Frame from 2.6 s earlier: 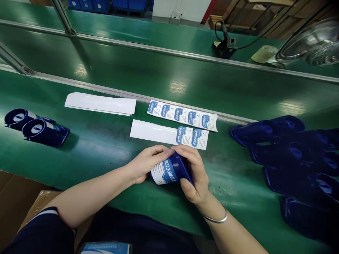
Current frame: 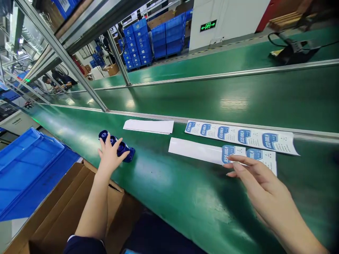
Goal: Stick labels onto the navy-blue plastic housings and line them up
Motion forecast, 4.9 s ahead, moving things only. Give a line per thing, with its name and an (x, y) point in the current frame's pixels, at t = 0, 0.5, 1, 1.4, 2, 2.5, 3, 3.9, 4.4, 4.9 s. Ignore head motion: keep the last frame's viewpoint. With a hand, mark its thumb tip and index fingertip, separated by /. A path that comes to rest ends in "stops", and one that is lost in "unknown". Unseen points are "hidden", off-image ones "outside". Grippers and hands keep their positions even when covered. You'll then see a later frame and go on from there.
navy-blue plastic housing: (123, 151) (119, 136) stops
navy-blue plastic housing: outside outside outside outside outside (202, 130) (203, 156) (211, 159) (214, 160) (217, 161)
blue and white label: (233, 155) (233, 155) (233, 155) (233, 155) outside (238, 129) (262, 157) (243, 171) (245, 172) (247, 173)
left hand: (128, 150)/(123, 139) (172, 145)/(166, 125) (223, 169)/(219, 141) (220, 166)/(218, 143) (219, 157)/(215, 133) (203, 130)/(211, 119) (205, 144)/(214, 151) (217, 157)/(212, 145) unknown

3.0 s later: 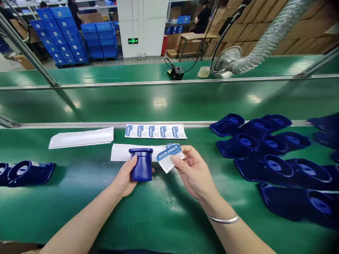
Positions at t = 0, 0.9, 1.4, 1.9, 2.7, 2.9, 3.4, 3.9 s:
navy-blue plastic housing: (141, 164) (145, 164) (147, 164) stops
blue and white label: (170, 157) (164, 172) (165, 172) (166, 171) (163, 170) stops
left hand: (138, 154)/(147, 157) (148, 164)/(145, 152) unknown
right hand: (172, 157)/(176, 152) (158, 173)/(163, 170) unknown

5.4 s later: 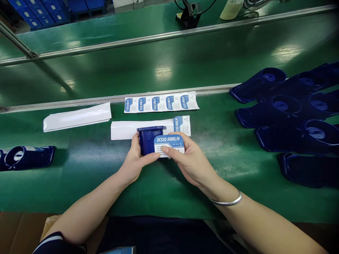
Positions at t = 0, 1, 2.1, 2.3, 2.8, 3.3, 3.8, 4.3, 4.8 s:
navy-blue plastic housing: (151, 141) (154, 144) (155, 144) (153, 143) (153, 144) (139, 136) (150, 144) (153, 154) (156, 151)
blue and white label: (169, 145) (175, 150) (174, 150) (169, 150) (164, 149) (154, 137) (164, 150) (159, 161) (152, 153)
left hand: (160, 151)/(150, 129) (162, 156)/(152, 131) (162, 157)/(152, 130) (161, 156)/(150, 130) (147, 140)/(149, 130) (135, 135)/(139, 126) (156, 154)/(152, 135) (155, 164)/(156, 139) (146, 139)/(170, 152)
right hand: (163, 146)/(166, 140) (173, 145)/(176, 146) (173, 143)/(173, 146) (184, 139)/(184, 126) (166, 164)/(152, 147) (187, 155)/(179, 147) (175, 143)/(181, 154) (170, 147)/(178, 164) (176, 139)/(169, 122)

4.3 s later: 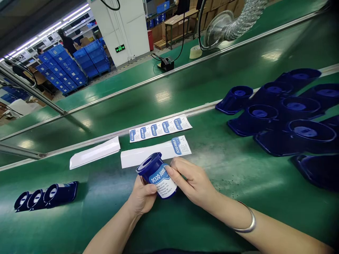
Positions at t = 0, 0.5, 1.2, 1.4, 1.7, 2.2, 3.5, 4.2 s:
navy-blue plastic housing: (157, 176) (160, 173) (166, 171) (167, 170) (165, 176) (167, 178) (164, 175) (155, 168)
blue and white label: (163, 181) (157, 175) (162, 169) (164, 169) (161, 179) (163, 181) (160, 177) (152, 169)
left hand: (158, 184)/(160, 162) (150, 164)/(173, 173) (160, 168)/(165, 165) (176, 186)/(163, 163) (155, 164)/(163, 163) (161, 173)/(164, 165) (176, 185)/(164, 166) (165, 173)/(157, 160)
right hand: (168, 168)/(179, 182) (172, 160)/(166, 146) (171, 158)/(166, 149) (173, 156)/(166, 149) (171, 179)/(163, 157) (175, 178)/(163, 160) (171, 174)/(160, 157) (160, 162)/(154, 148)

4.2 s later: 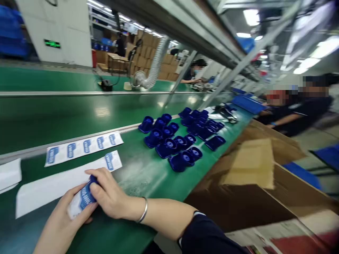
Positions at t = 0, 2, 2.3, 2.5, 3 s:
navy-blue plastic housing: (85, 198) (79, 188) (35, 213) outside outside
blue and white label: (81, 200) (76, 185) (34, 201) hidden hidden
blue and white label: (112, 161) (112, 161) (112, 161) (112, 161) (114, 169)
right hand: (91, 188)/(85, 171) (103, 162)/(92, 163) (113, 164)/(105, 166) (108, 174)/(102, 178) (112, 167)/(109, 167)

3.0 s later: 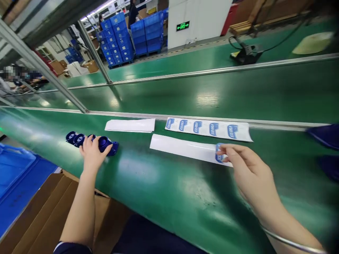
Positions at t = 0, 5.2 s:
blue and white label: (224, 153) (202, 127)
right hand: (227, 149)/(219, 147) (180, 150)/(204, 128)

